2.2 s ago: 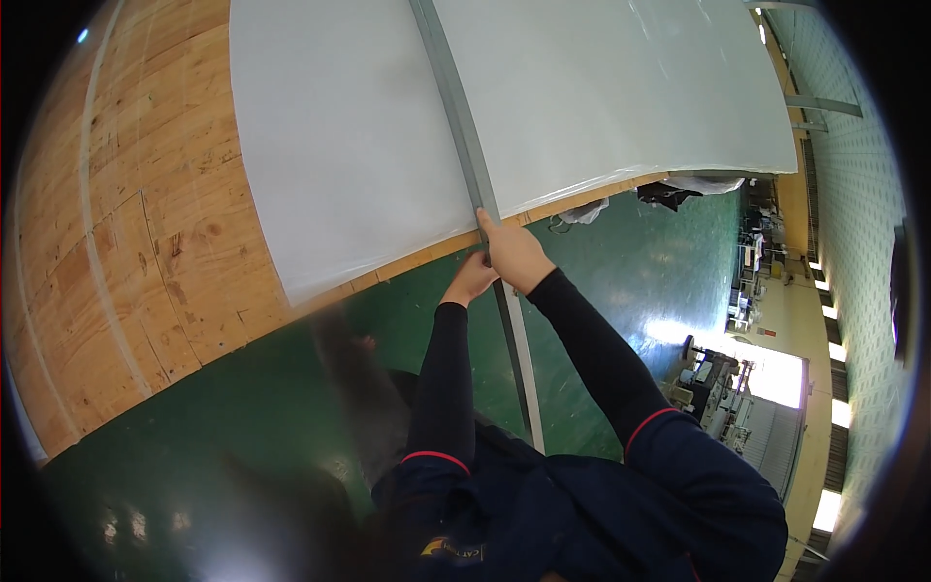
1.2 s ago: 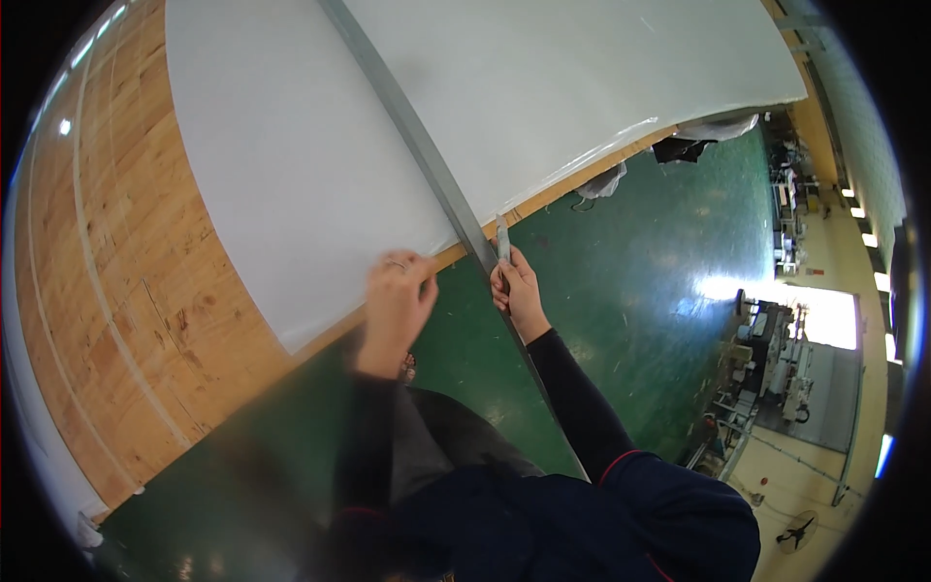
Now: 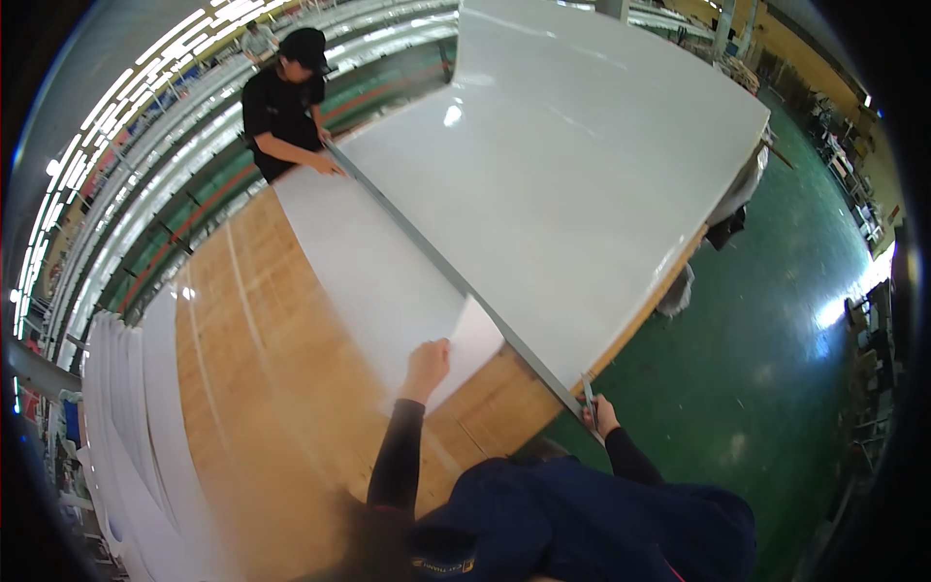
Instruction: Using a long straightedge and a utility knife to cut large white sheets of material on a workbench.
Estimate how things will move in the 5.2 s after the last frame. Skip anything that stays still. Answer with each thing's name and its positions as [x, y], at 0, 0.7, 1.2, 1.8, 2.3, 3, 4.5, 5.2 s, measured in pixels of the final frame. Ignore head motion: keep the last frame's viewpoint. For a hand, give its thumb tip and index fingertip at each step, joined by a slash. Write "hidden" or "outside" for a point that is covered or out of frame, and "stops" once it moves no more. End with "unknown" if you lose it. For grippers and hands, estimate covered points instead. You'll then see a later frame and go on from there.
long metal straightedge: [465, 288] [441, 263] [432, 247] [437, 257] [434, 258] [439, 248] [469, 269] [469, 269]
utility knife: [589, 396] [546, 357] [546, 355] [546, 356] [540, 357] [545, 355] [524, 297] [520, 299]
glossy white sheet strip: [378, 284] [383, 291] [392, 285] [394, 292] [393, 300] hidden [397, 301] [385, 296]
left hand: [446, 353]/[446, 352] [483, 433]/[483, 430] [436, 442]/[437, 443] [465, 448]/[462, 451] [463, 450]/[460, 452] unknown
right hand: [595, 397]/[580, 398] [547, 367]/[555, 361] [541, 376]/[555, 361] [543, 380]/[557, 360] [545, 383]/[555, 358] [544, 382]/[554, 360] [529, 314]/[522, 319] [527, 313]/[520, 318]

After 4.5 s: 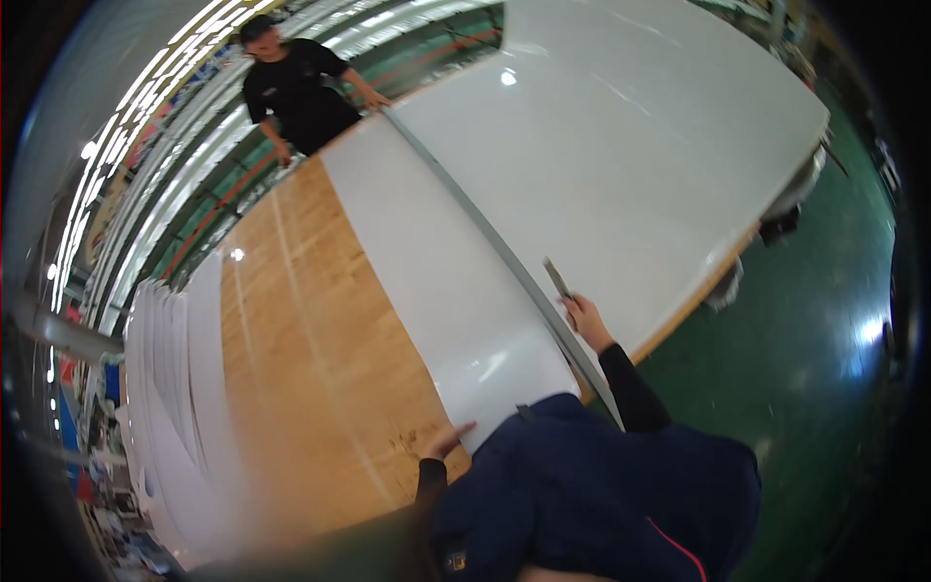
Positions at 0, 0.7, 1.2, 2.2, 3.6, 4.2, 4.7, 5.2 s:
long metal straightedge: [506, 255] [506, 255] [505, 256] [513, 250] [513, 250] [510, 210] stops
utility knife: [560, 284] [556, 285] [587, 332] [609, 375] [585, 349] [583, 343] [555, 336] [548, 333]
glossy white sheet strip: [436, 276] [425, 272] [426, 267] [422, 243] [429, 262] [440, 268] [450, 261] [434, 253]
left hand: [472, 425]/[472, 422] [462, 416]/[463, 413] [438, 401]/[455, 394] [471, 342]/[446, 330] [480, 373]/[468, 365] [468, 395]/[471, 385] [486, 419]/[499, 406] [452, 440]/[462, 429]
right hand: [564, 301]/[557, 306] [562, 301]/[555, 305] [582, 345]/[589, 340] [605, 393]/[604, 393] [592, 362]/[586, 357] [592, 343]/[586, 337] [563, 340]/[570, 343] [559, 332]/[564, 334]

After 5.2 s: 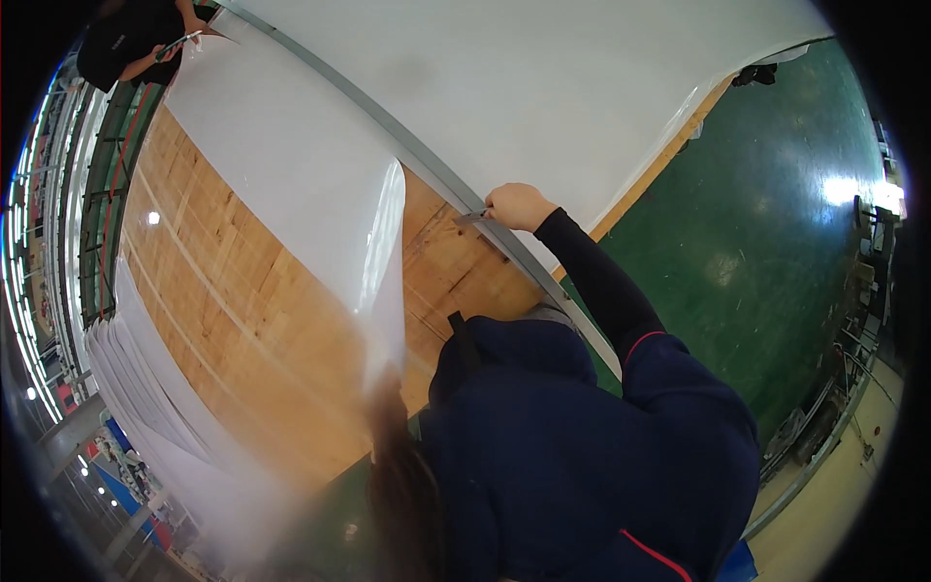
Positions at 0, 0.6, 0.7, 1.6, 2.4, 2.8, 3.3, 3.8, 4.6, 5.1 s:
utility knife: [476, 217] [415, 149] [412, 149] [396, 141] [386, 141] [378, 136] [380, 136] [386, 137] [407, 139] [384, 142]
glossy white sheet strip: [298, 167] [302, 178] [299, 177] [297, 172] [293, 177] [287, 180] [291, 187] [319, 193] [304, 182] [308, 176]
left hand: [391, 386]/[398, 372] [397, 383]/[406, 366] [399, 386]/[407, 369] [391, 406]/[392, 396] [393, 415]/[380, 401] [393, 423]/[382, 409] [391, 423]/[384, 414] [412, 388]/[418, 377] [435, 220]/[422, 219] [403, 240]/[393, 250]
right hand: [490, 215]/[497, 213] [419, 144]/[431, 140] [423, 141]/[429, 140] [401, 136]/[411, 128] [389, 131]/[399, 123] [382, 129]/[392, 120] [391, 122]/[401, 118] [390, 131]/[397, 129] [422, 130]/[430, 131] [391, 135]/[405, 135]

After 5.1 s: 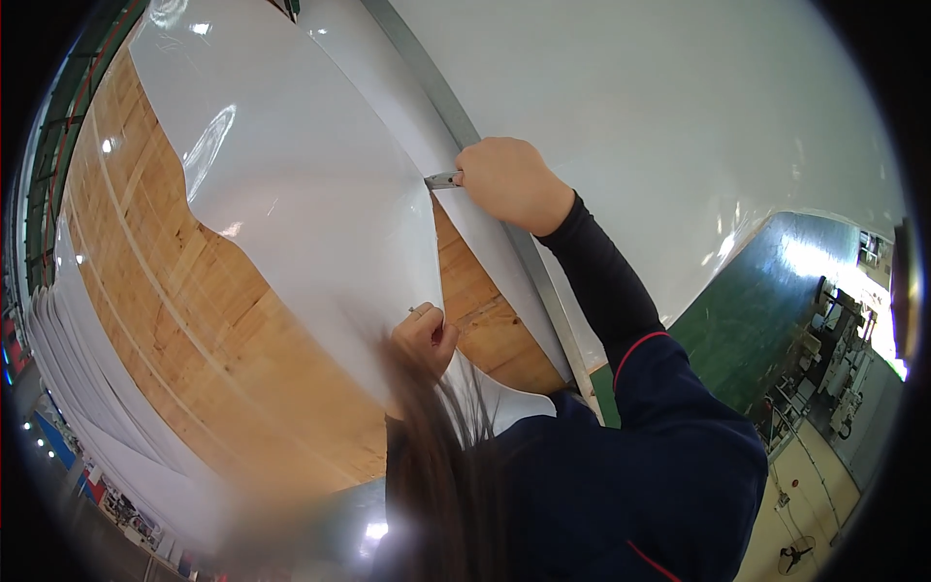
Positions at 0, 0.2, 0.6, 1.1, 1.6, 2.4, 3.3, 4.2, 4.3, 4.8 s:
utility knife: [448, 180] [436, 175] [439, 153] [430, 142] [423, 126] [368, 65] outside outside hidden [549, 454]
glossy white sheet strip: [320, 196] [313, 190] [315, 193] [297, 189] [300, 182] [245, 187] [159, 216] [202, 279] [234, 313] [163, 406]
left hand: [449, 323]/[434, 334] [444, 326]/[428, 339] [437, 334]/[424, 348] [426, 343]/[413, 356] [421, 349]/[409, 362] [406, 367]/[396, 381] [396, 389]/[395, 395] [333, 368]/[320, 361] [324, 376]/[317, 368] [267, 421]/[258, 410]
right hand: [462, 175]/[479, 180] [452, 171]/[469, 173] [451, 150]/[468, 149] [439, 133]/[458, 132] [431, 116]/[445, 116] [384, 44]/[394, 44] outside/[378, 8] outside unknown

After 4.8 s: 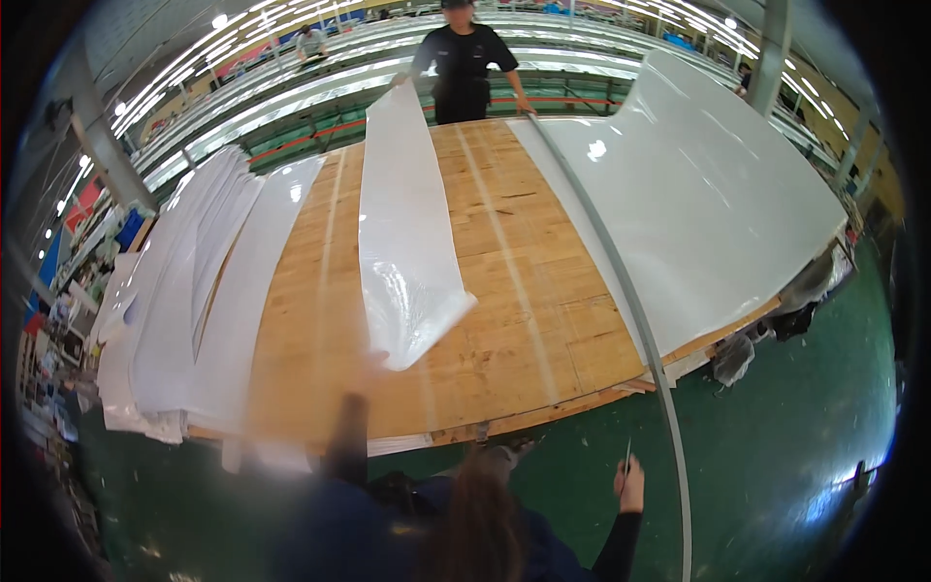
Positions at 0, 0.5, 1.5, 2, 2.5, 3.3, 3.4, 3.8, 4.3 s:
long metal straightedge: [614, 262] [614, 262] [614, 262] [614, 262] [614, 262] [583, 246] [584, 250] stops
utility knife: [627, 460] [519, 505] [450, 523] [633, 473] [681, 401] [643, 400] [642, 405] [626, 412] hidden
glossy white sheet strip: [404, 226] [266, 237] [249, 298] [250, 267] stops
left hand: [379, 357]/[373, 352] [236, 355]/[235, 352] [244, 394]/[242, 389] [317, 350]/[315, 337] [550, 408]/[560, 402] [605, 360]/[603, 364] [604, 365]/[600, 371] [602, 362]/[596, 368] [608, 363]/[604, 369]
right hand: [632, 453]/[618, 467] [527, 506]/[516, 508] [452, 529]/[450, 520] [611, 488]/[633, 458] [669, 413]/[672, 406] [629, 414]/[645, 415] [628, 417]/[643, 419] [617, 422]/[626, 423] [624, 425]/[636, 420]

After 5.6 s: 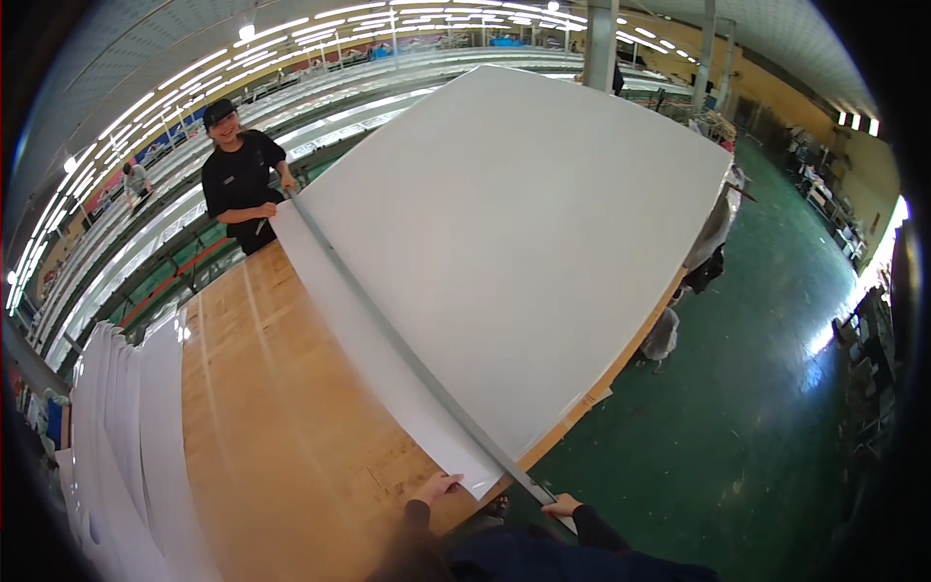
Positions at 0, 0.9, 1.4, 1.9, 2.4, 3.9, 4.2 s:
long metal straightedge: [415, 365] [361, 414] [334, 428] [332, 471] [316, 445] [315, 452] [309, 457]
large glossy white sheet: [516, 247] [439, 312] [385, 357] [375, 395] stops
left hand: [462, 476]/[460, 482] [393, 501]/[393, 506] [356, 546]/[360, 545] [337, 556]/[342, 556] [310, 581]/outside [301, 572]/[300, 555] [326, 571]/[318, 546]
right hand: [541, 510]/[548, 513] [476, 573]/[481, 576] outside outside outside outside outside

